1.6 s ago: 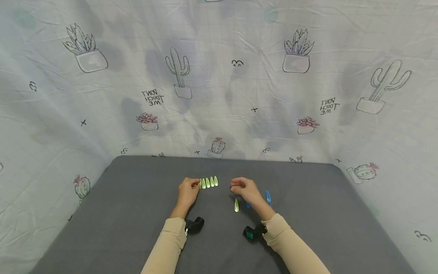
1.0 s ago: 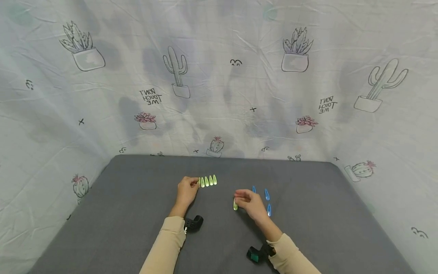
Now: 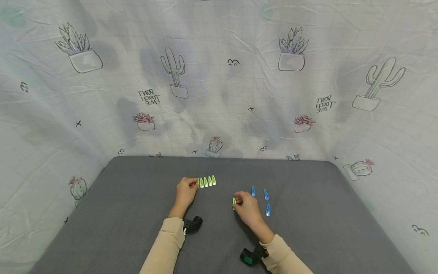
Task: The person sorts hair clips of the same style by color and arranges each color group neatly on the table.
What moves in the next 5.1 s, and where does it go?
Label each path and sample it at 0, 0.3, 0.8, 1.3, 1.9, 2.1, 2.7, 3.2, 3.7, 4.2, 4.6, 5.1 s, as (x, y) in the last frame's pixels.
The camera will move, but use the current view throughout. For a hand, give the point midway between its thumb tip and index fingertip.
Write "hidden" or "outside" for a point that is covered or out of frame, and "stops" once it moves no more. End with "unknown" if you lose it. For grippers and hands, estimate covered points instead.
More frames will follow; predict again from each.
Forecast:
light green snap hair clip: (234, 203) (234, 203) (232, 202) (231, 200) (227, 184) (224, 181) (219, 177) stops
left hand: (196, 184) (196, 184) (195, 184) (195, 184) (195, 183) (195, 183) (196, 182) (196, 183) (195, 183) (195, 181) (200, 178) (239, 193)
right hand: (232, 203) (232, 203) (229, 201) (229, 199) (225, 182) (222, 179) (217, 176) (216, 177) (215, 177) (224, 174) (238, 179) (262, 193)

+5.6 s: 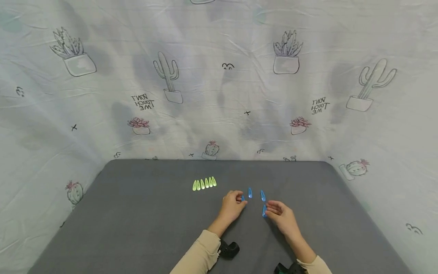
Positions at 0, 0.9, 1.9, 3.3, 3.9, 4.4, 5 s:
blue snap hair clip: (243, 200) (244, 200) (226, 204) (194, 197) stops
blue snap hair clip: (264, 212) (264, 209) (265, 211) (265, 210) (263, 209) (254, 210) (230, 204)
left hand: (243, 199) (242, 201) (223, 203) (191, 196) (191, 200) stops
right hand: (265, 209) (263, 211) (264, 211) (264, 210) (263, 209) (253, 208) (228, 202)

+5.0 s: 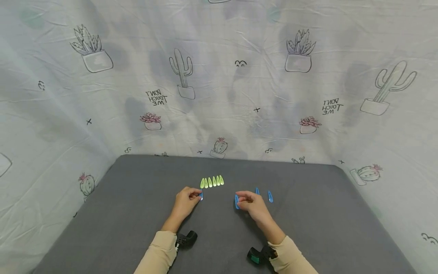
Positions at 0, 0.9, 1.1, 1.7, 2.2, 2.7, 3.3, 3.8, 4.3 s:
blue snap hair clip: (237, 202) (208, 193) (205, 192) stops
right hand: (235, 201) (205, 191) (203, 190) (202, 192) (208, 190) (230, 185) (255, 188) (267, 190) (268, 194)

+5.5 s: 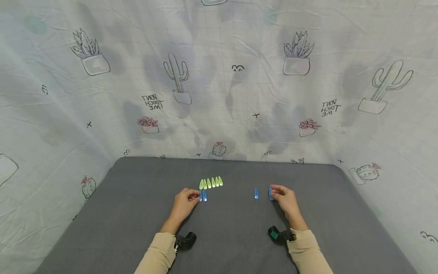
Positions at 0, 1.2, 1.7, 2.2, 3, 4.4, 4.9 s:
blue snap hair clip: (270, 194) (259, 192) (240, 192) (221, 192) (210, 194) stops
right hand: (270, 191) (258, 188) (238, 189) (218, 190) (207, 191) (222, 189) (240, 189)

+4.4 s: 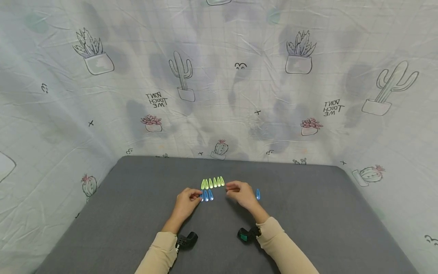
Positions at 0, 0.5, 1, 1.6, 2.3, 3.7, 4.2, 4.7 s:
blue snap hair clip: (258, 194) (258, 194) (258, 194) (258, 194) (258, 193) (247, 194) (231, 196) (219, 195)
right hand: (224, 190) (242, 191) (257, 190) (259, 192) (257, 194) (245, 193) (228, 194) (216, 193)

